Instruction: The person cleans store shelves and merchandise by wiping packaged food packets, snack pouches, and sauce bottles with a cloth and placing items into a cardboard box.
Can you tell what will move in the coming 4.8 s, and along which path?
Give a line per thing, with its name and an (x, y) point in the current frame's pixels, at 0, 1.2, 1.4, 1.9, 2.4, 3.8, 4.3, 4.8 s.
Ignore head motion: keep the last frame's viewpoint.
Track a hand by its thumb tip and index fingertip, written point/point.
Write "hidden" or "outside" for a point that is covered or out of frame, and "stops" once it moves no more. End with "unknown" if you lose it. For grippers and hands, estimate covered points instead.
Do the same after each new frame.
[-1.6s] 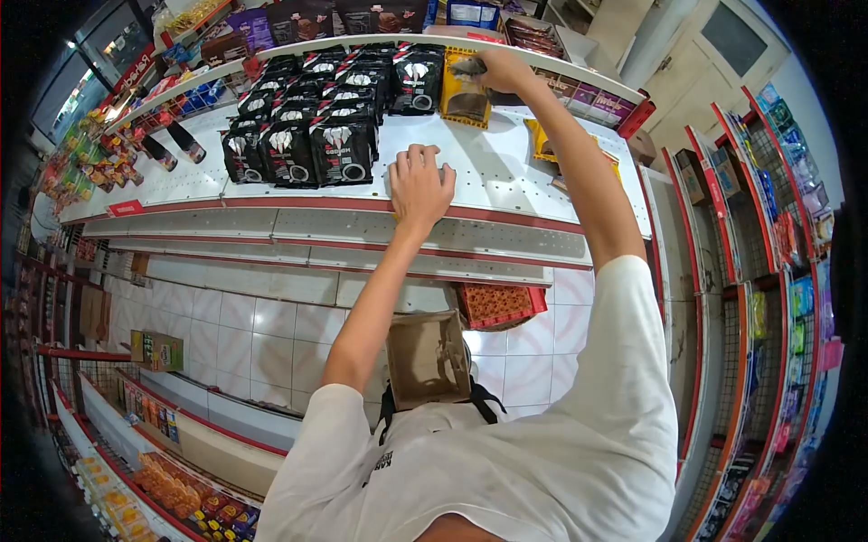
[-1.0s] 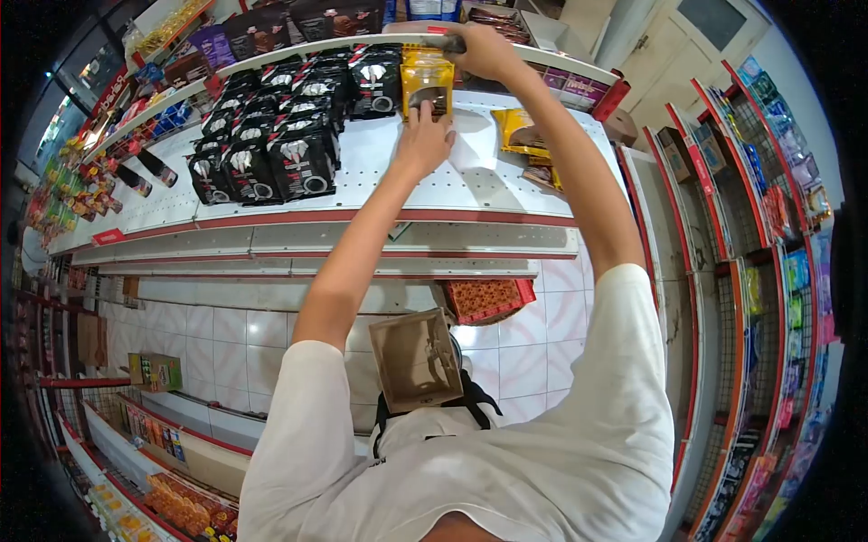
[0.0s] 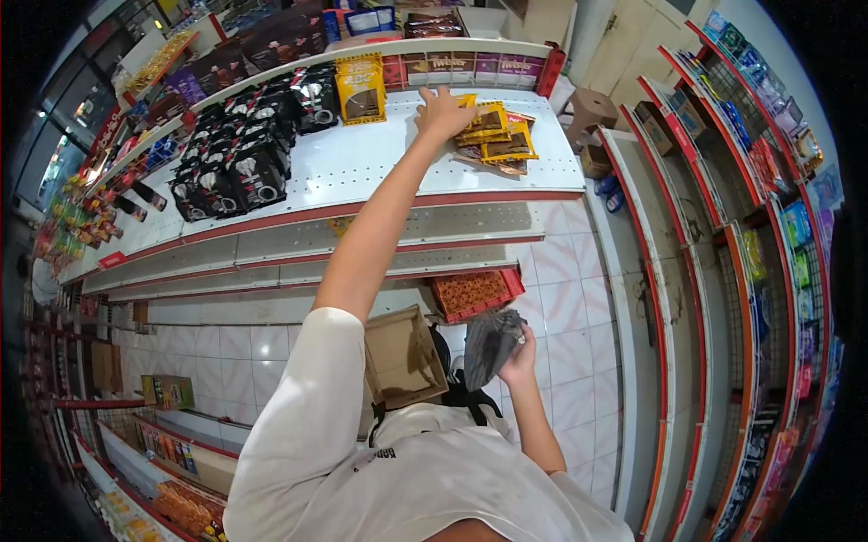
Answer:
gray cleaning cloth: (490, 344) (352, 335) (338, 325) (375, 283) (383, 289) (396, 77) (519, 327) (471, 342)
yellow ABC coffee packet: (477, 119) (400, 318) (386, 314) (389, 308) (351, 287) (357, 102) stops
yellow ABC coffee packet: hidden (442, 115) (442, 115) (442, 115) (442, 115) (442, 115) (456, 109) (394, 149)
left hand: (476, 112)/(445, 94) (371, 337)/(356, 306) (375, 338)/(347, 302) (372, 331)/(376, 302) (314, 327)/(350, 289) (375, 132)/(370, 121) (455, 109)/(420, 94) (376, 152)/(376, 130)
right hand: (524, 322)/(498, 315) (397, 310)/(374, 306) (394, 312)/(376, 298) (404, 270)/(391, 275) (351, 267)/(349, 244) (356, 51)/(370, 43) (551, 303)/(529, 295) (495, 320)/(473, 311)

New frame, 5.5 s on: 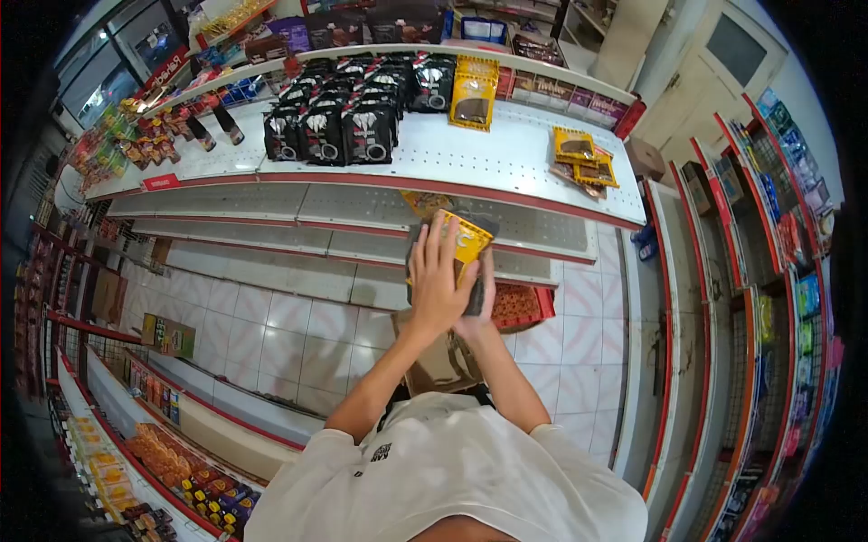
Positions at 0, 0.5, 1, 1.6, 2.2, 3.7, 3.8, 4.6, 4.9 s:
gray cleaning cloth: (475, 264) (464, 231) (496, 275) (551, 303) (582, 306) (456, 269) (463, 285) (484, 262) (481, 268)
yellow ABC coffee packet: (461, 247) (451, 232) (454, 116) (478, 96) (474, 110) stops
yellow ABC coffee packet: (574, 145) (574, 145) (574, 145) (574, 145) (574, 145) (444, 290) (440, 292) (490, 269) (468, 270)
left hand: (474, 262)/(451, 220) (451, 248)/(441, 211) (479, 128)/(442, 98) (501, 106)/(484, 81) (589, 118)/(566, 90) (455, 297)/(446, 266) (443, 290)/(451, 273) (504, 276)/(482, 248) (479, 272)/(467, 254)
right hand: (488, 254)/(454, 237) (465, 249)/(449, 239) (525, 275)/(498, 268) (575, 300)/(553, 295) (601, 302)/(584, 286) (452, 293)/(454, 273) (461, 291)/(459, 277) (501, 283)/(484, 272) (482, 283)/(468, 274)

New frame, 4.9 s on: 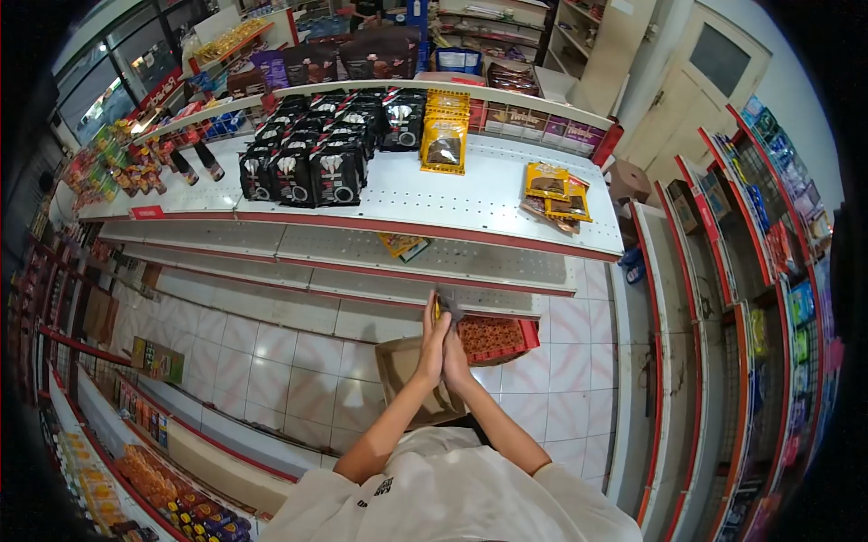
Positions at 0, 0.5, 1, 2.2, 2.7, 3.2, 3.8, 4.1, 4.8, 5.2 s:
gray cleaning cloth: (449, 309) (440, 367) (470, 300) (499, 367) (502, 369) (524, 360) (506, 311) (419, 346) (423, 327) (448, 314)
yellow ABC coffee packet: (435, 312) (434, 329) (435, 290) (450, 141) (450, 144) (443, 159) stops
yellow ABC coffee packet: (547, 182) (547, 182) (547, 182) (547, 182) (547, 182) (551, 181) (502, 320) (396, 333) (425, 357) (434, 336)
left hand: (443, 315)/(434, 295) (429, 326)/(424, 306) (432, 280)/(430, 263) (470, 154)/(445, 121) (477, 152)/(455, 119) (572, 186)/(545, 157) (508, 352)/(506, 316) (402, 342)/(390, 318) (417, 366)/(402, 322) (451, 345)/(437, 320)
right hand: (449, 325)/(437, 315) (461, 320)/(438, 319) (475, 297)/(468, 300) (529, 350)/(516, 352) (532, 352)/(519, 354) (559, 351)/(541, 338) (523, 323)/(496, 308) (414, 353)/(402, 348) (459, 344)/(432, 333) (449, 338)/(442, 324)

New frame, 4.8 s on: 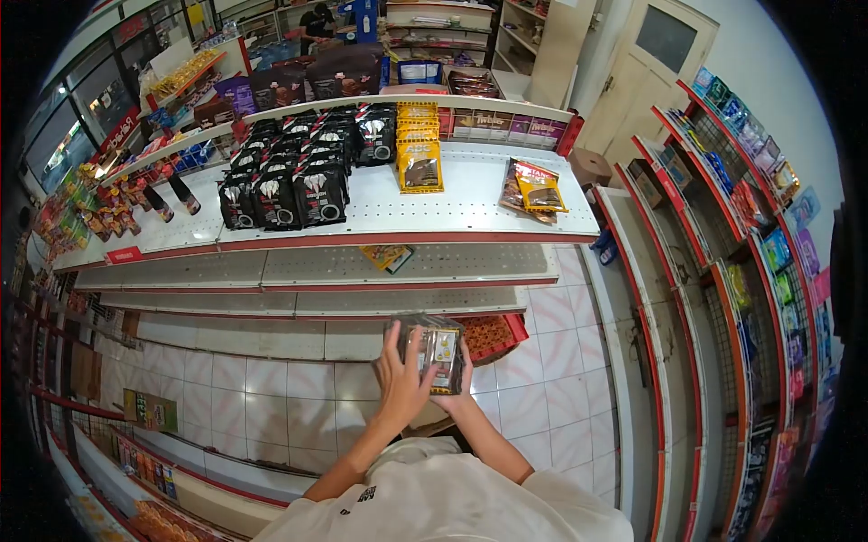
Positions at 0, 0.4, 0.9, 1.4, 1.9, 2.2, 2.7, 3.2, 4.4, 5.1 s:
gray cleaning cloth: (423, 332) (445, 316) (501, 210) (509, 156) (509, 156) (509, 156) (509, 156) (509, 156) (442, 306) (433, 341)
yellow ABC coffee packet: (438, 356) (440, 336) (445, 309) (425, 182) (419, 164) (422, 166) (422, 163) (420, 171) stops
yellow ABC coffee packet: (541, 194) (541, 194) (541, 194) (541, 194) (541, 194) (541, 194) (545, 192) (510, 196) (418, 312) (417, 353)
left hand: (430, 368)/(411, 327) (459, 341)/(441, 321) (441, 310)/(438, 298) (422, 178)/(417, 168) (425, 193)/(406, 157) (424, 190)/(412, 155) (441, 192)/(435, 169) (489, 188)/(484, 182) (422, 316)/(442, 306) (418, 350)/(432, 342)
right hand: (464, 341)/(438, 334) (455, 336)/(444, 324) (544, 196)/(525, 193) (451, 189)/(455, 172) (430, 180)/(441, 167) (500, 181)/(523, 160) (537, 202)/(560, 175) (499, 211)/(527, 167) (428, 348)/(436, 302) (436, 327)/(429, 313)

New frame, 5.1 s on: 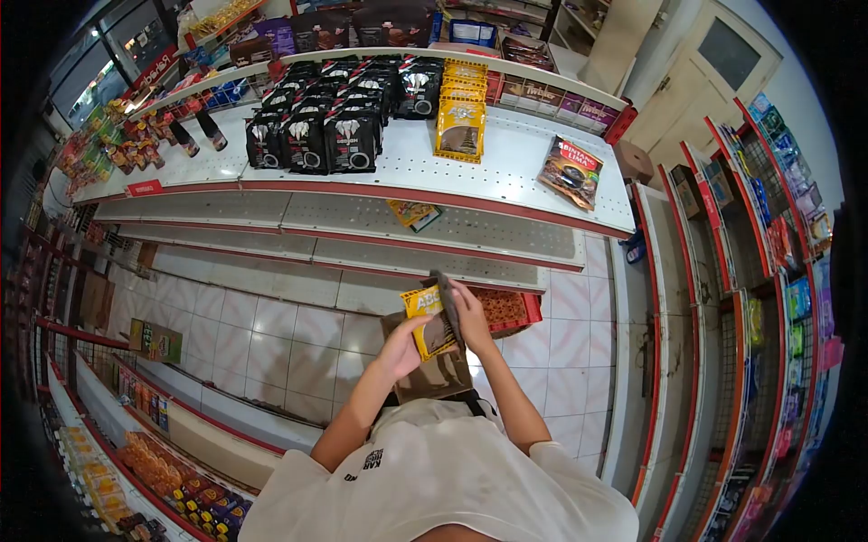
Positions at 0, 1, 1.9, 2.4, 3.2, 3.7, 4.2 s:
gray cleaning cloth: (446, 309) (434, 274) (446, 270) (445, 285) (421, 319) (450, 317) (451, 347)
yellow ABC coffee packet: (427, 320) (455, 299) (446, 292) (432, 294) (407, 290) (426, 296) (453, 302)
left hand: (429, 317)/(444, 311) (467, 321)/(453, 286) (449, 305)/(442, 275) (430, 300)/(447, 293) (393, 294)/(411, 291) (425, 305)/(422, 279) (444, 327)/(422, 285)
right hand: (451, 295)/(447, 280) (457, 289)/(437, 280) (455, 296)/(443, 285) (447, 314)/(453, 286) (437, 342)/(433, 320) (471, 304)/(452, 304) (463, 303)/(463, 292)

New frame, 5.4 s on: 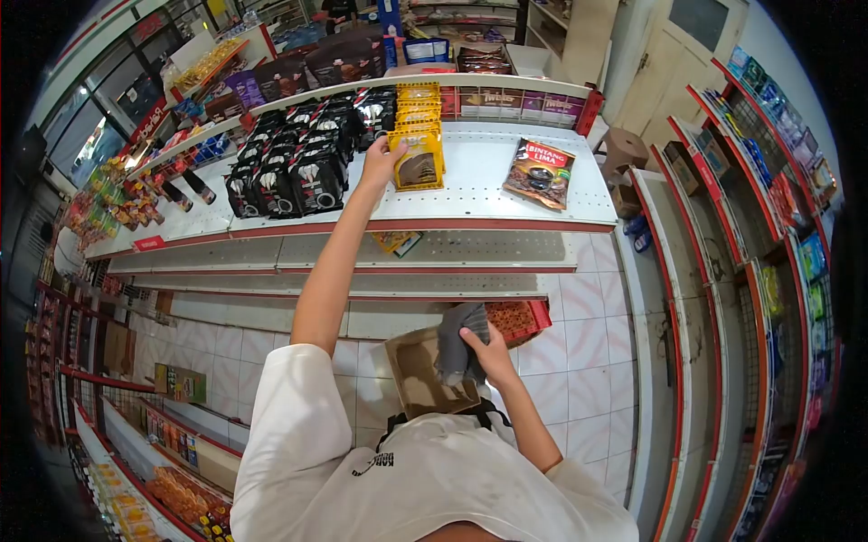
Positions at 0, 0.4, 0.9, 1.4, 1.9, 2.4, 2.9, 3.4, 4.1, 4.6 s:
gray cleaning cloth: (461, 340) (470, 346) (468, 347) (468, 344) (518, 332) (546, 354) (514, 286) (409, 328) (451, 352) (473, 346)
red and brown Bintang Lima coffee pouch: (540, 173) (540, 173) (540, 173) (540, 173) (540, 173) (546, 177) (503, 312) (404, 340) (412, 350) (438, 337)
left hand: (407, 145)/(403, 139) (403, 133)/(404, 136) (400, 136)/(396, 136) (445, 177)/(418, 143) (535, 174)/(517, 147) (568, 191)/(557, 157) (513, 325)/(507, 284) (393, 332)/(409, 320) (384, 341)/(410, 331) (420, 337)/(396, 303)
right hand: (464, 330)/(464, 322) (473, 334)/(472, 327) (471, 336)/(471, 329) (471, 333)/(469, 326) (545, 328)/(517, 314) (581, 346)/(556, 329) (531, 293)/(514, 275) (409, 324)/(410, 304) (453, 328)/(425, 328) (475, 320)/(441, 316)

